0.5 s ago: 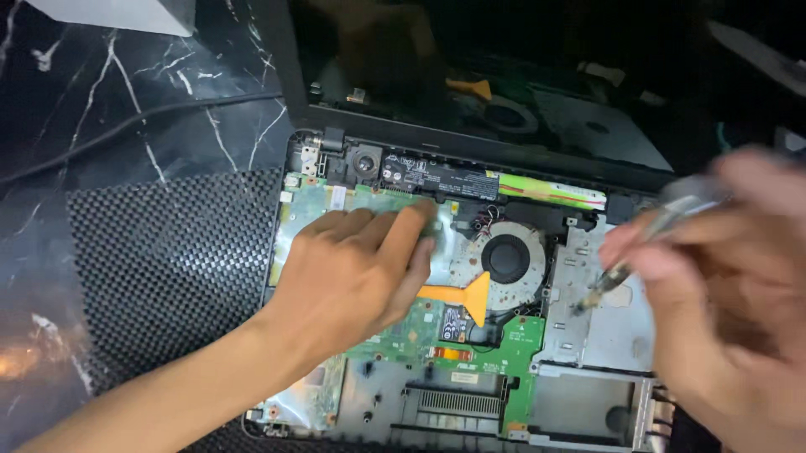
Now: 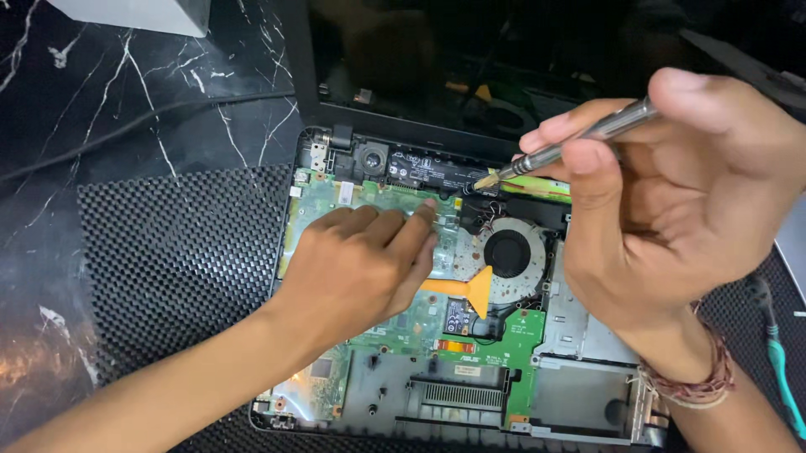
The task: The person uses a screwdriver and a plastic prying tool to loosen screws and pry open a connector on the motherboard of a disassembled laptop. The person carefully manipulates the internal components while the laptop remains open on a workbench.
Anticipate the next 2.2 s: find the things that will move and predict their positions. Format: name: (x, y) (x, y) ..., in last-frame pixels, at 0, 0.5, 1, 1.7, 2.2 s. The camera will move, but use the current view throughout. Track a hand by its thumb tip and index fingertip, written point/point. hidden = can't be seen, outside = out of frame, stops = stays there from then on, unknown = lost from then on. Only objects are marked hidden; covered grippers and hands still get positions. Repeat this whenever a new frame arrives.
silver precision screwdriver: (569, 145) (541, 145) (535, 149) stops
right hand: (590, 131)/(673, 94) (555, 129)/(620, 96) (560, 141)/(609, 95) (520, 134)/(589, 111) (527, 141)/(567, 161)

